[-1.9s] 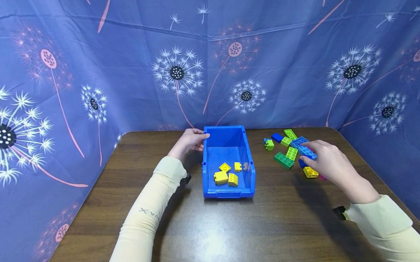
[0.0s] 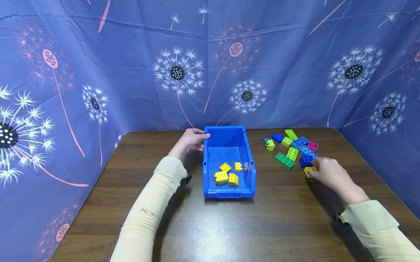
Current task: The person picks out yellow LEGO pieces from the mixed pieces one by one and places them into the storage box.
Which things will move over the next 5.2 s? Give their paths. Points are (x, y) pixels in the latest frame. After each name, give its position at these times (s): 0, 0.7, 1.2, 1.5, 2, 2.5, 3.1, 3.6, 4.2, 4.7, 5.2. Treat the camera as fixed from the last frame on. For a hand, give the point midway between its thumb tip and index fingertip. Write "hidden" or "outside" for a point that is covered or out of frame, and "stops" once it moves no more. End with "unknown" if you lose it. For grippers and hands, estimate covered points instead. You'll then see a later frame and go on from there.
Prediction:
yellow LEGO brick: (310, 172) (309, 171) (310, 171) (309, 170) (310, 168) (308, 164) (304, 158) (297, 150) (288, 143) (278, 139) (269, 137)
right hand: (317, 171) (313, 173) (314, 174) (314, 173) (314, 171) (312, 167) (307, 158) (300, 150) (291, 143) (281, 139) (271, 136)

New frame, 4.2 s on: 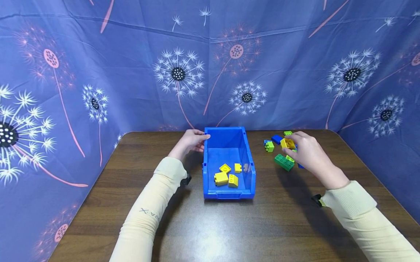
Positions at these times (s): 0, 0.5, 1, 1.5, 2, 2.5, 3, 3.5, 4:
yellow LEGO brick: (288, 144) (278, 140) (269, 138) (260, 139) (249, 144) (240, 151) (234, 158) (228, 165) (224, 170)
right hand: (291, 145) (281, 140) (272, 138) (262, 138) (250, 146) (241, 153) (234, 161) (230, 167) (225, 174)

